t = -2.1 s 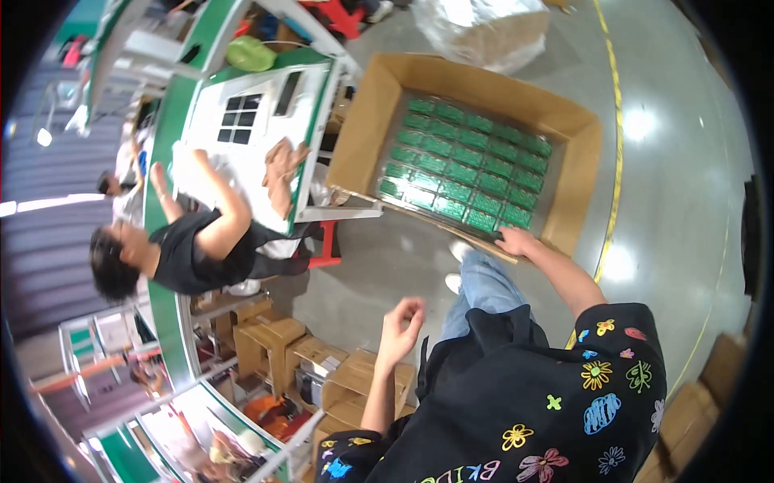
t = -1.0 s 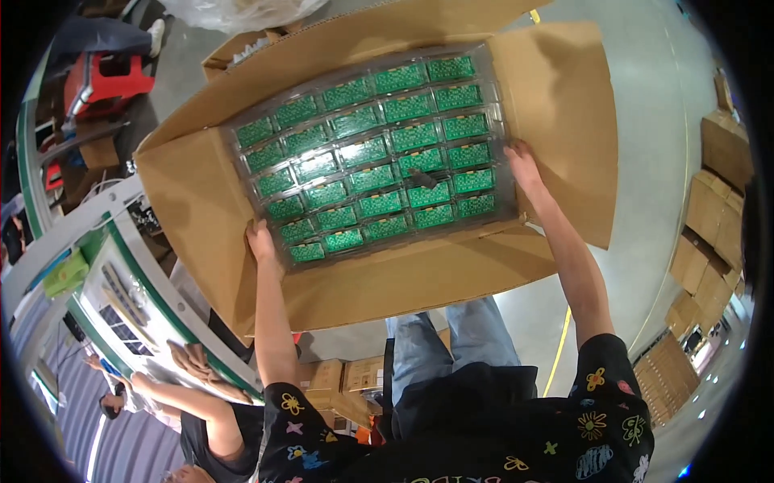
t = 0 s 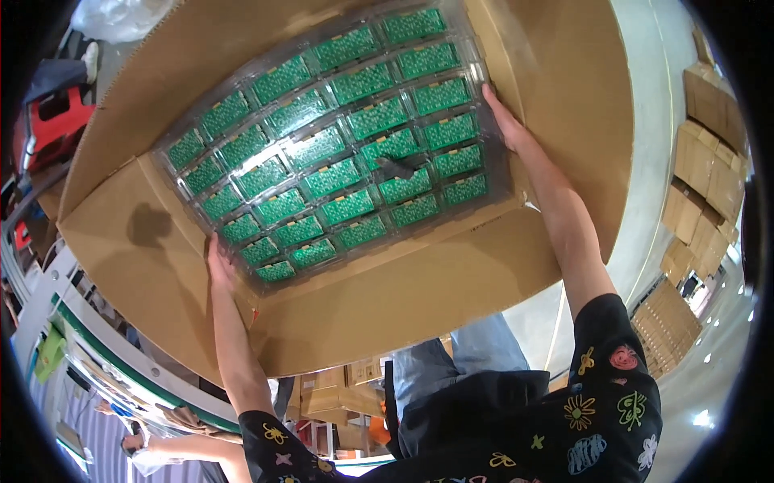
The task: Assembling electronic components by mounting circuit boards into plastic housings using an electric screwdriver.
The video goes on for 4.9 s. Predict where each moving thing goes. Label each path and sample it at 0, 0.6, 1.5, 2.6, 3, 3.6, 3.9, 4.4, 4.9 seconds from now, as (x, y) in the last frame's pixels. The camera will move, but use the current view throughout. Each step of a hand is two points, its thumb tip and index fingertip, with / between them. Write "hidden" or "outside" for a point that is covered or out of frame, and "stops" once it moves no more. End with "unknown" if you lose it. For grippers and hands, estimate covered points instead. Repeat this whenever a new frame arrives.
stack of clear trays of green circuit boards: (327, 155) (310, 159) (316, 157) (308, 157) (309, 161) (308, 170) (321, 169) (318, 180) (342, 176)
left hand: (210, 235)/(218, 235) (212, 240)/(216, 239) (209, 241)/(216, 234) (200, 249)/(227, 243) (203, 266)/(228, 261) (225, 273)/(243, 266) (249, 292)/(259, 277) (230, 288)/(234, 270) (188, 278)/(189, 257)
right hand: (483, 87)/(473, 97) (486, 105)/(476, 108) (469, 105)/(466, 106) (487, 107)/(477, 111) (498, 101)/(490, 101) (524, 91)/(505, 91) (516, 80)/(496, 77) (510, 99)/(488, 86) (522, 137)/(508, 108)

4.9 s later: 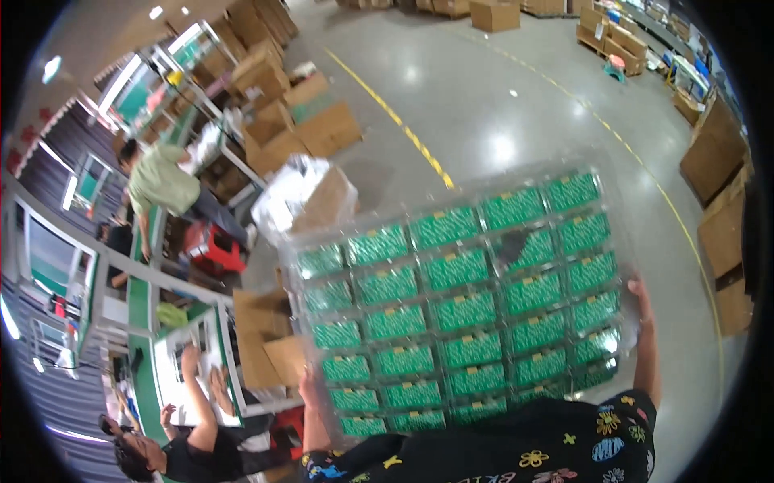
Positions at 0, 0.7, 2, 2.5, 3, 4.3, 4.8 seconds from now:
stack of clear trays of green circuit boards: (463, 320) (474, 289) (465, 315) (453, 301) (475, 282) (453, 327) (431, 325)
left hand: (302, 371)/(312, 359) (333, 288)/(342, 283) (296, 362)/(300, 352) (281, 334)/(302, 323) (279, 358)/(295, 343) (320, 462)/(333, 439) (303, 461)/(304, 442)
right hand: (633, 285)/(622, 263) (635, 302)/(635, 277) (653, 277)/(639, 252) (677, 267)/(657, 260) (660, 237)/(650, 231) (605, 169)/(587, 174) (586, 177)/(564, 176)

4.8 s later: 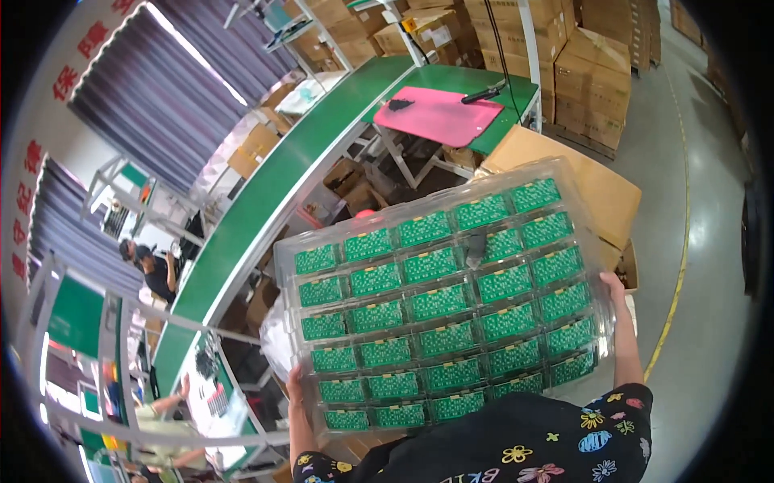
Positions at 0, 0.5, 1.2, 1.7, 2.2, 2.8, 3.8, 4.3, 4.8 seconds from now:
stack of clear trays of green circuit boards: (444, 314) (439, 315) (446, 312) (468, 285) (583, 256) (583, 269) (592, 284) (576, 282) (569, 286)
black electric screwdriver: (481, 94) (481, 94) (481, 94) (481, 94) (481, 94) (481, 94) (481, 94) (481, 94) (499, 462)
left hand: (293, 365)/(304, 356) (297, 359)/(312, 350) (296, 309)/(310, 308) (312, 304)/(325, 297) (367, 232)/(395, 231) (430, 204)/(450, 212) (422, 298)/(412, 292) (499, 382)/(499, 382) (503, 372)/(504, 377)
right hand: (603, 274)/(589, 269) (608, 279)/(597, 266) (607, 338)/(602, 317) (627, 304)/(610, 305) (699, 362)/(710, 343) (675, 407)/(686, 388) (662, 405)/(648, 395) (654, 413)/(671, 420) (494, 480)/(519, 481)

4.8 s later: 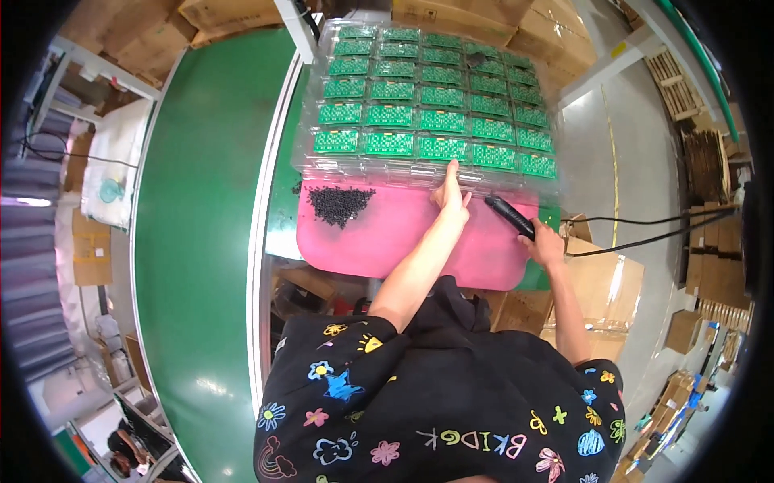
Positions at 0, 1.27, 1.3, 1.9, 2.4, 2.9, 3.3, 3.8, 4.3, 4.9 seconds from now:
small flat black piece: (476, 59) (476, 59) (476, 59) (476, 59) (476, 59) (476, 59) (426, 89) (353, 140) (286, 197) hidden
black electric screwdriver: (514, 219) (540, 224) stops
left hand: (452, 163)/(450, 177) (302, 145)/(284, 144) (302, 146)/(284, 145) (304, 151)/(295, 154) (304, 147)/(299, 151) (297, 156)/(284, 162) (279, 231)/(279, 226) (328, 295)/(329, 290) (328, 306)/(332, 302) (299, 128)/(291, 142)
right hand: (521, 241)/(535, 227) (545, 166)/(560, 171) (545, 166)/(560, 171) (552, 165)/(554, 182) (554, 174)/(552, 188) (509, 94)/(507, 72) (482, 62)/(468, 54) (331, 145)/(317, 143) (302, 221)/(292, 215) (552, 163)/(557, 181)

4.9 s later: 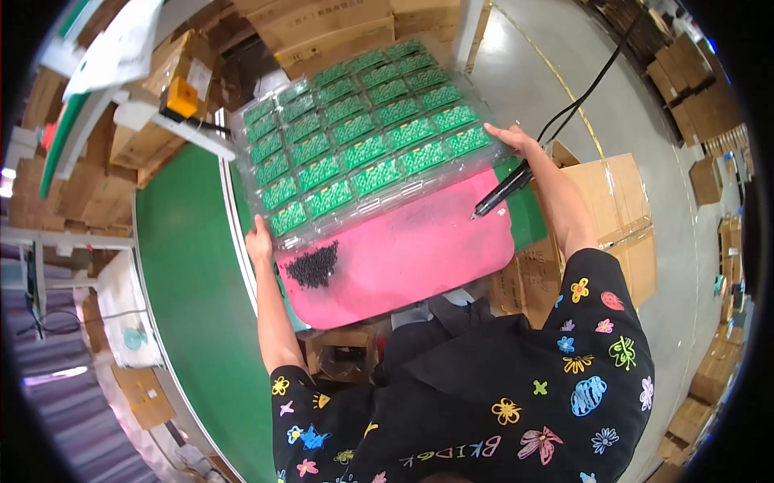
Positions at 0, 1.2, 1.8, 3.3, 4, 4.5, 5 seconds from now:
stack of clear trays of green circuit boards: (354, 133) (355, 133) (358, 129) (380, 121) stops
cardboard box of black plastic housings: (605, 229) (605, 229) (605, 229) (605, 229) (608, 227) (616, 230) (618, 219)
left hand: (256, 217)/(257, 229) (257, 222)/(262, 234) (243, 240)/(253, 249) (374, 255)/(356, 226) (567, 246)/(588, 222) (590, 97)/(599, 85) (525, 92)/(523, 74)
right hand: (483, 124)/(497, 134) (490, 120)/(492, 132) (471, 115)/(487, 121) (596, 276)/(606, 267) (643, 336)/(646, 338) (589, 335)/(591, 342) (626, 347)/(624, 350)

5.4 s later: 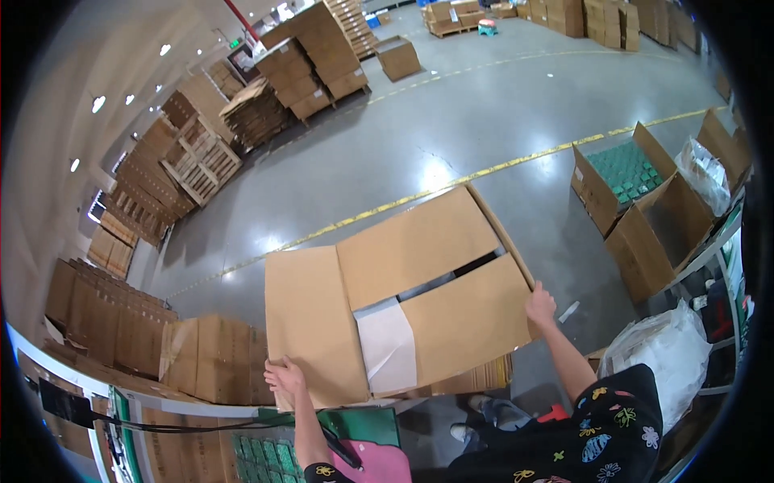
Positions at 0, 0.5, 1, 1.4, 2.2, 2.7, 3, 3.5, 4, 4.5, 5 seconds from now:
cardboard box of black plastic housings: (417, 296) (429, 290) (421, 309) (441, 311) (438, 304) (465, 305) (464, 327) (458, 379) stops
red plastic stool: (553, 414) (553, 414) (553, 414) (553, 414) (553, 414) (553, 414) (553, 414) (553, 414) (553, 414) (525, 460) (531, 454)
left hand: (285, 359)/(266, 362) (365, 361)/(363, 368) (309, 428)/(312, 414) (425, 462)/(427, 456) (439, 409)/(428, 398) (396, 467)/(397, 460) outside outside outside outside outside
right hand: (533, 298)/(540, 284) (467, 298)/(471, 273) (504, 355)/(514, 362) (563, 399)/(567, 380) (478, 390)/(484, 382) (469, 237)/(465, 249) unknown

